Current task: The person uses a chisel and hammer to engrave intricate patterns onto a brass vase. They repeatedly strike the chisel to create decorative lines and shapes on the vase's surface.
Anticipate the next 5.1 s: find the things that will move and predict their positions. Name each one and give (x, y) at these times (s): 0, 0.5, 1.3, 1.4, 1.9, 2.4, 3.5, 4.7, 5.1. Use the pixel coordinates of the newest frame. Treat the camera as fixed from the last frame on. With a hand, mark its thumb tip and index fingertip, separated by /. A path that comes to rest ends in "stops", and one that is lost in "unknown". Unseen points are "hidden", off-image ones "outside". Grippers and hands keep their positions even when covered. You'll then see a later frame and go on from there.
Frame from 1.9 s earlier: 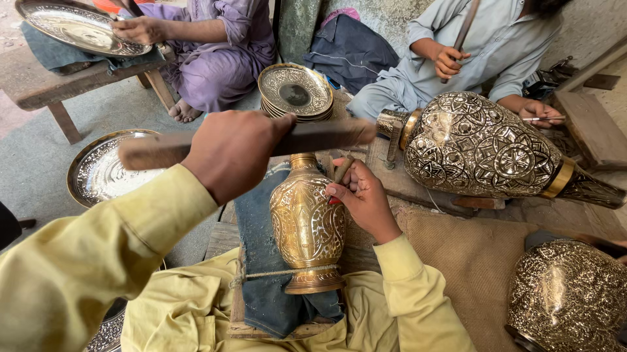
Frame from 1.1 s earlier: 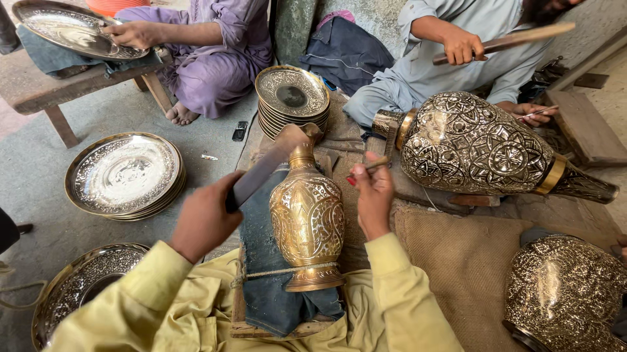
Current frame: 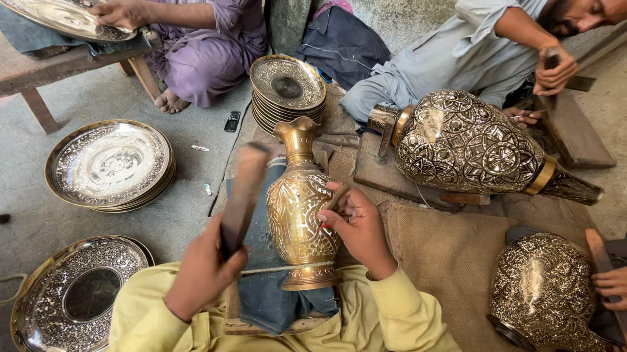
long wooden mallet stick: (235, 223) (195, 184) (233, 181) (224, 185) (248, 173) (250, 171) (207, 200) (215, 183) (211, 182)
small red-tipped chisel: (334, 201) (333, 204) (330, 204) (330, 204) (330, 203) (332, 205) (326, 200) stops
left hand: (243, 249)/(235, 210) (218, 182)/(247, 150) (232, 187)/(262, 149) (230, 188)/(263, 155) (241, 188)/(267, 142) (243, 190)/(260, 133) (215, 197)/(236, 163) (222, 185)/(247, 149) (219, 188)/(245, 152)

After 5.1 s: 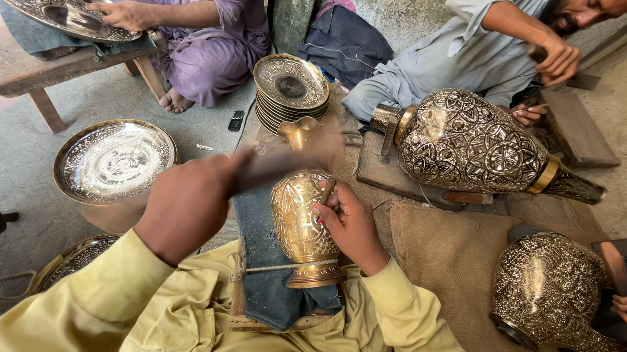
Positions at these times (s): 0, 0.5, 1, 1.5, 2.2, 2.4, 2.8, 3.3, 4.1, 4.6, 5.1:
long wooden mallet stick: (216, 181) (230, 175) (234, 172) (205, 188) (226, 180) (208, 190) (207, 202) (219, 201) (225, 160) (259, 130) (231, 150)
small red-tipped chisel: (324, 197) (323, 198) (322, 196) (323, 196) (323, 196) (325, 197) (323, 196) (333, 190) stops
left hand: (223, 187)/(249, 151) (230, 180)/(245, 145) (227, 182)/(240, 144) (212, 187)/(240, 154) (223, 190)/(243, 147) (218, 190)/(242, 161) (218, 197)/(240, 166) (235, 198)/(251, 174) (259, 156)/(262, 152) (264, 155)/(269, 103) (255, 153)/(267, 141)
right hand: (315, 206)/(320, 186) (313, 206)/(318, 189) (312, 205)/(317, 190) (312, 206)/(318, 190) (314, 206)/(318, 189) (314, 206)/(317, 187) (312, 206)/(326, 199) (320, 198)/(330, 176) stops

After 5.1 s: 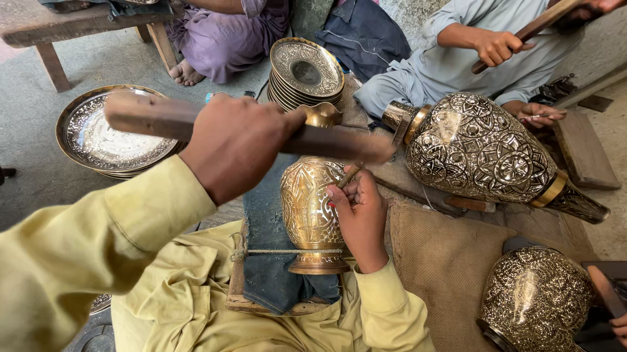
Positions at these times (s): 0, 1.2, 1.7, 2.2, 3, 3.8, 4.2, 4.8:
long wooden mallet stick: (250, 130) (250, 133) (259, 135) (236, 148) (255, 146) (273, 144) (238, 159) (223, 142)
left hand: (274, 135)/(287, 125) (265, 138)/(280, 125) (263, 139)/(282, 120) (255, 145)/(262, 139) (256, 146)/(268, 134) (273, 143)/(297, 120) (263, 154)/(268, 141) (265, 138)/(263, 141)

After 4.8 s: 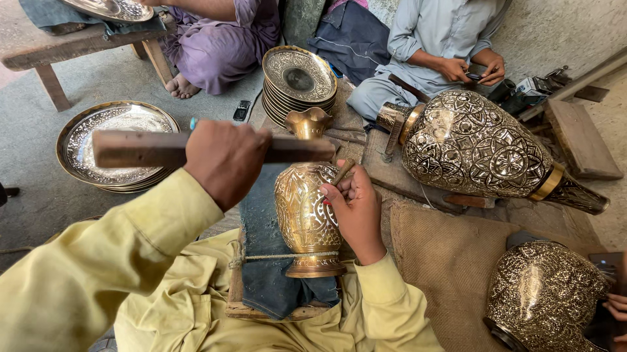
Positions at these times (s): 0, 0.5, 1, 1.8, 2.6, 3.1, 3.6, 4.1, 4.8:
long wooden mallet stick: (216, 150) (237, 137) (230, 127) (281, 120) (289, 120) (254, 130) (292, 118) (265, 151) hidden
small red-tipped chisel: (339, 178) (339, 180) (339, 177) (340, 177) (340, 176) (338, 176) (339, 175) (333, 178) (359, 243)
left hand: (257, 144)/(255, 147) (273, 136)/(278, 132) (272, 131)/(277, 127) (273, 135)/(291, 111) (272, 135)/(290, 109) (276, 125)/(287, 118) (280, 129)/(298, 107) (262, 158)/(279, 129) (268, 299)/(267, 266)
right hand: (325, 186)/(337, 164) (324, 185)/(336, 170) (325, 184)/(337, 166) (325, 185)/(337, 165) (324, 186)/(335, 166) (322, 184)/(333, 170) (324, 184)/(335, 165) (320, 190)/(329, 172) (347, 240)/(358, 232)

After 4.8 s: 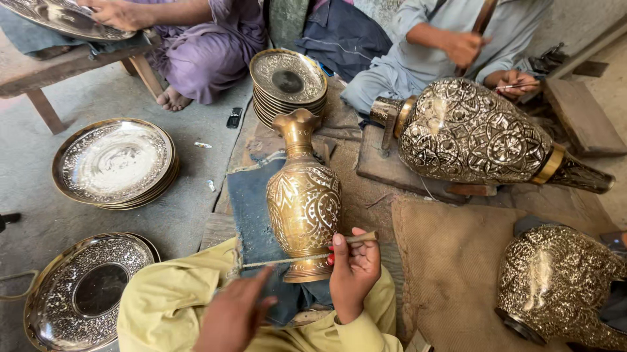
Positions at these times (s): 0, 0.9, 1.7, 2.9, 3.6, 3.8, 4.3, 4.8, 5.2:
long wooden mallet stick: hidden hidden (207, 320) (243, 233) (193, 247) (174, 248) (219, 220) (195, 222) (190, 231)
small red-tipped chisel: (353, 242) (369, 239) (344, 225) hidden hidden hidden (334, 223) (328, 225) hidden
left hand: (267, 305)/(264, 272) (282, 292)/(290, 259) (218, 329)/(209, 301) (224, 248)/(250, 198) (228, 248)/(262, 201) (219, 249)/(253, 197) (217, 237)/(230, 185) (224, 223)/(259, 174) (229, 229)/(260, 183)
right hand: (339, 239)/(351, 230) (361, 236)/(371, 226) (330, 235)/(342, 216) (321, 237)/(323, 225) (320, 236)/(322, 225) (324, 235)/(329, 212) (325, 231)/(331, 211) (317, 228)/(326, 222) (315, 229)/(323, 217)

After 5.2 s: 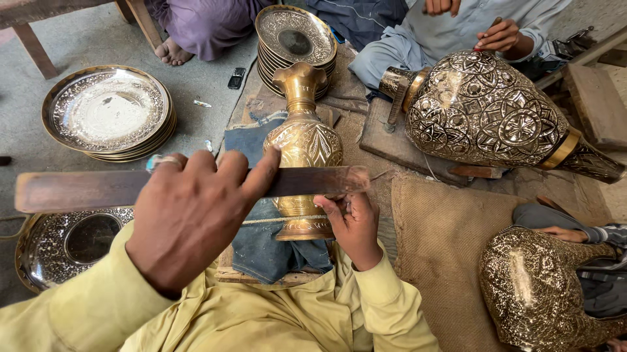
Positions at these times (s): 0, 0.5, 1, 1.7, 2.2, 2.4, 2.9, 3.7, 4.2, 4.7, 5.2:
long wooden mallet stick: (194, 186) (191, 188) (233, 188) (256, 184) (205, 189) (212, 187) (211, 162) (189, 191) (190, 187) (237, 176) (234, 175)
left hand: (236, 188)/(272, 141) (237, 192)/(271, 147) (236, 194)/(274, 142) (235, 198)/(272, 148) (242, 195)/(280, 150) (238, 191)/(271, 148) (234, 164)/(258, 122) (243, 182)/(270, 137) (244, 183)/(279, 136) (252, 180)/(286, 136) (251, 176)/(273, 136)

